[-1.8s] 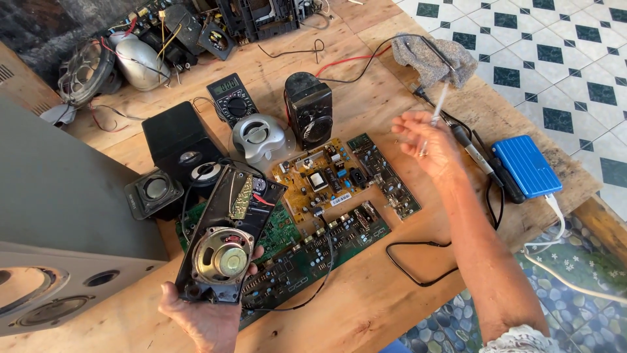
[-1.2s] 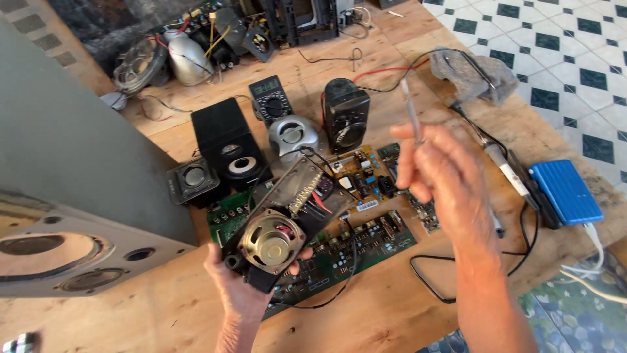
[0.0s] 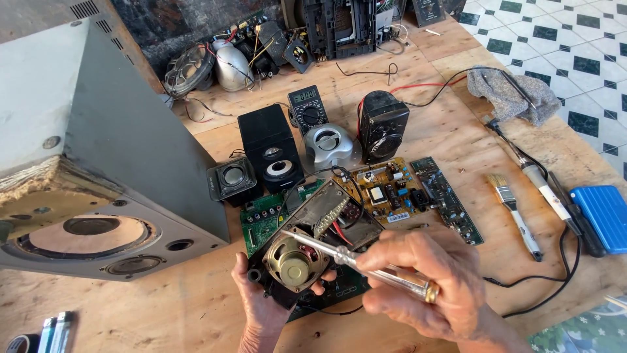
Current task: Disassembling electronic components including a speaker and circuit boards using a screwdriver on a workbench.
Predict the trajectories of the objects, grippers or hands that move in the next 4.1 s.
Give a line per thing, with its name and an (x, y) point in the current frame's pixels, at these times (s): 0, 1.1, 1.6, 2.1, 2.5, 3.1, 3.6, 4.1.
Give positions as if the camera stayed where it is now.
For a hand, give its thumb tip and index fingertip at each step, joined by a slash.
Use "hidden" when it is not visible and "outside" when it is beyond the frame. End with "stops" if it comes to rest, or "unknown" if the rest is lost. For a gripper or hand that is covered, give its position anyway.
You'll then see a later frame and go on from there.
right hand: (370, 304)/(376, 253) (341, 279)/(342, 261) (339, 278)/(342, 261) (339, 271)/(347, 254) (340, 271)/(346, 257) (350, 281)/(339, 273) (352, 281)/(344, 272) (350, 275)/(343, 267)

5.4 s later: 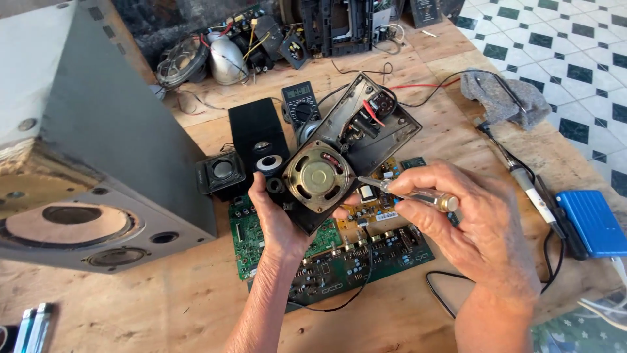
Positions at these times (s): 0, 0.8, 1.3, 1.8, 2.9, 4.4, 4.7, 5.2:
black speaker panel with metal driver: (340, 153) (351, 164) (327, 187) (301, 232) (321, 245) (332, 254) (336, 256) (336, 258)
clear-handled screwdriver: (404, 191) (418, 184) (391, 211) (348, 241) (476, 161) (461, 167) stops
left hand: (258, 172)/(319, 148) (274, 178)/(328, 157) (248, 208)/(302, 185) (230, 252)/(296, 228) (249, 258)/(307, 236) (258, 258)/(323, 245) stops
right hand: (399, 203)/(398, 185) (420, 182)/(415, 176) (389, 212)/(386, 216) (335, 246)/(342, 244) (473, 166)/(470, 166) (456, 174)/(467, 175) (456, 173)/(465, 172) (456, 171)/(465, 169)

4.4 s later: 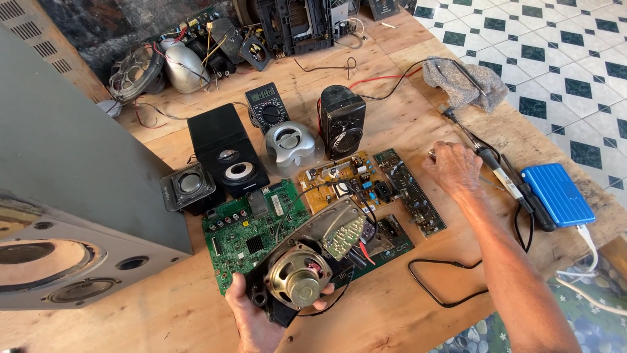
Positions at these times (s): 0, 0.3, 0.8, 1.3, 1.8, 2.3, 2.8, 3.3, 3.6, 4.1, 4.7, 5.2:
black speaker panel with metal driver: (313, 258) (317, 260) (318, 261) (316, 264) (309, 260) (310, 261) (312, 259) (334, 239) (349, 235) (346, 239) (344, 246) (348, 251)
clear-handled screwdriver: (432, 155) (430, 154) (430, 154) (431, 156) (432, 156) (431, 157) hidden hidden hidden (522, 301) (434, 328) (433, 319)
left hand: (236, 273)/(304, 249) (240, 273)/(308, 248) (242, 274)/(307, 253) (243, 274)/(309, 254) (240, 269)/(303, 248) (242, 267)/(304, 247) (241, 271)/(304, 250) (271, 247)/(327, 237) (286, 242)/(339, 231) (279, 249)/(335, 233) (284, 254)/(335, 238) (287, 253)/(341, 242)
right hand: (428, 162)/(439, 162) (427, 161)/(436, 159) (428, 159)/(436, 157) (428, 162)/(437, 158) (426, 162)/(436, 155) (425, 163)/(437, 160) (423, 160)/(435, 158) (423, 162)/(432, 157) (425, 162)/(434, 158) (523, 283)/(508, 287) outside/(443, 335) (450, 337)/(442, 325)

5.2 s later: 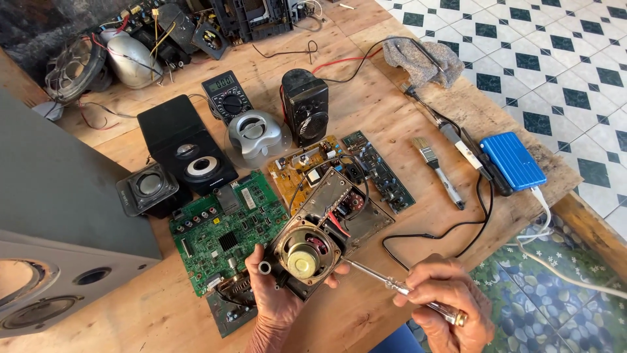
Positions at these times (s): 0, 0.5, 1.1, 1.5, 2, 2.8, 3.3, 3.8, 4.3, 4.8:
black speaker panel with metal driver: (321, 235) (322, 235) (338, 239) (342, 247) (337, 254) (308, 236) (302, 237) (301, 237) (295, 236) (300, 237)
clear-handled screwdriver: (404, 289) (401, 285) (409, 284) (406, 291) (395, 289) (366, 258) (344, 256) (357, 255) (343, 250) (338, 253)
left hand: (260, 244)/(314, 227) (263, 244)/(317, 228) (267, 254)/(326, 230) (275, 264)/(317, 241) (271, 265)/(317, 248) (244, 278)/(280, 239) (237, 271)/(280, 238) (237, 272)/(281, 236) (233, 268)/(287, 236) (236, 268)/(291, 240)
right hand: (420, 304)/(412, 294) (413, 297)/(405, 287) (410, 296)/(419, 281) (408, 305)/(424, 301) (403, 296)/(409, 293) (370, 259)/(377, 284) (363, 261)/(348, 248) (360, 259)/(375, 269) (356, 258)/(352, 241) (356, 259)/(362, 263)

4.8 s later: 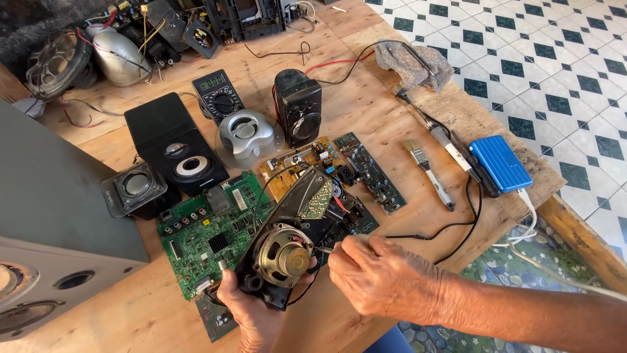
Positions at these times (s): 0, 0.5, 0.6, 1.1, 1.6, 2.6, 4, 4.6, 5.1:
clear-handled screwdriver: (331, 252) (329, 248) (326, 247) (325, 248) (341, 248) (346, 254) (345, 247) (332, 248) (319, 248)
right hand: (349, 257)/(355, 262) (356, 245)/(353, 254) (358, 239)/(352, 254) (363, 243)/(354, 256) (344, 256)/(357, 243) (367, 253)/(369, 259) (347, 259)/(362, 244) (336, 257)/(351, 244) (352, 244)/(348, 247)

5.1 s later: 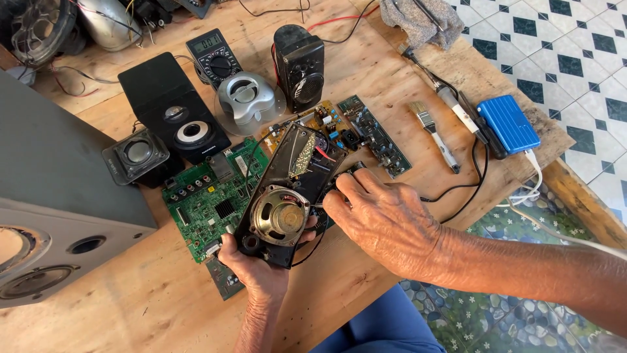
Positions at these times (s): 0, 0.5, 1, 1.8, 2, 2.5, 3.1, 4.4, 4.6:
black speaker panel with metal driver: (287, 194) (283, 191) (276, 192) (229, 185) (204, 186) (163, 208) (166, 217) (170, 219) (175, 219)
clear-handled screwdriver: (323, 206) (315, 203) (307, 204) (345, 197) (327, 197) (302, 192) (288, 201) (360, 147) (428, 151)
left hand: (229, 231)/(279, 198) (222, 230)/(275, 197) (217, 234)/(269, 197) (165, 246)/(218, 187) (137, 253)/(185, 188) (89, 268)/(153, 212) (95, 269)/(156, 215) (100, 271)/(161, 219) (98, 271)/(162, 219)
right hand: (355, 202)/(352, 204) (347, 193)/(343, 209) (353, 192)/(337, 205) (336, 204)/(349, 193) (323, 201)/(322, 200) (310, 191)/(302, 192) (301, 200)/(295, 197) (368, 156)/(370, 157) (429, 158)/(435, 155)

